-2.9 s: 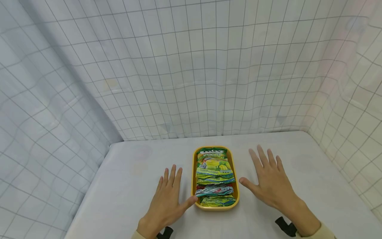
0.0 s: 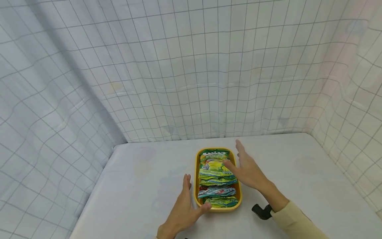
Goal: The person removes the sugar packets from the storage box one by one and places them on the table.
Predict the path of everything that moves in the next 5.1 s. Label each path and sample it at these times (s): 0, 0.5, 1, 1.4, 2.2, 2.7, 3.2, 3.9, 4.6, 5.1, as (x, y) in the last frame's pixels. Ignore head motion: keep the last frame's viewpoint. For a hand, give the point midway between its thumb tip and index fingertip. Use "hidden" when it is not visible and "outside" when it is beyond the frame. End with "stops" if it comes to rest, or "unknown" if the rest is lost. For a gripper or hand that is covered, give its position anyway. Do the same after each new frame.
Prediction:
green and yellow Fox's candy packet: (215, 165) (215, 165) (215, 165) (215, 164) (215, 164) (213, 165) (213, 164) (215, 164) (226, 160) (237, 158)
left hand: (192, 185) (194, 186) (197, 187) (199, 187) stops
right hand: (224, 150) (221, 151) (220, 154) (219, 159) (217, 160) (215, 162) (211, 160) (213, 160) (224, 156) (235, 153)

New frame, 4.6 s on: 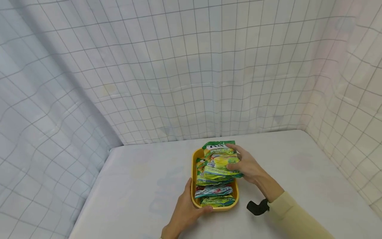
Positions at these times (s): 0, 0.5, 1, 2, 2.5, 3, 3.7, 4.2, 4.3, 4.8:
green and yellow Fox's candy packet: (221, 159) (232, 156) (243, 153) (251, 156) (249, 162) (248, 164) stops
right hand: (220, 155) (230, 152) (241, 149) (250, 153) (248, 158) (247, 161) (248, 158) (250, 158) (251, 157) (247, 152)

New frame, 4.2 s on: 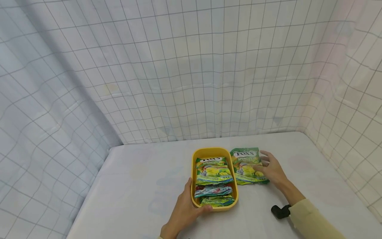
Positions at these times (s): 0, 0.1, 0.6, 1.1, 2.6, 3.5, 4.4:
right hand: (250, 158) (251, 158) (247, 152) (240, 148) (215, 150) (211, 155) (210, 158)

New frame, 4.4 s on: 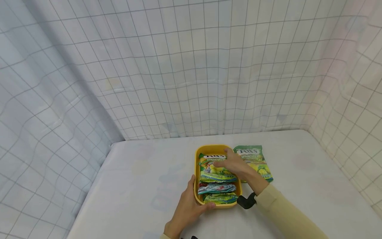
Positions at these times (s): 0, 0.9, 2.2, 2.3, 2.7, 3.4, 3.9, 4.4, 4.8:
green and yellow Fox's candy packet: (217, 168) (216, 168) (214, 167) (214, 167) (214, 167) (217, 167) (219, 165) (227, 162) (237, 160)
right hand: (213, 155) (214, 156) (212, 160) (212, 160) (211, 160) (214, 158) (219, 155) (226, 152) (236, 151)

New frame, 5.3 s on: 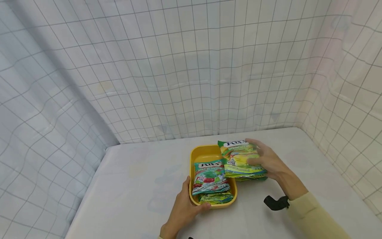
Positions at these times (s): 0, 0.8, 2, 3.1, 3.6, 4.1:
green and yellow Fox's candy packet: (241, 159) (256, 152) (273, 148) (279, 154) (279, 156) (280, 158)
right hand: (240, 150) (254, 144) (272, 142) (278, 147) (277, 148) (276, 151)

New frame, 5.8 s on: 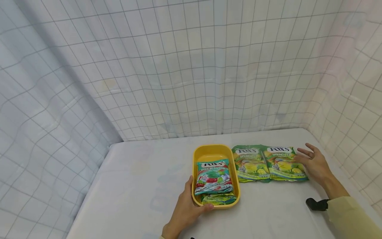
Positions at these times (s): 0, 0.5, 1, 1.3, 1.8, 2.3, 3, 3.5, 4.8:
right hand: (294, 148) (294, 144) (284, 143) (279, 141) (270, 140) (263, 138) (252, 137) (241, 138) (225, 147)

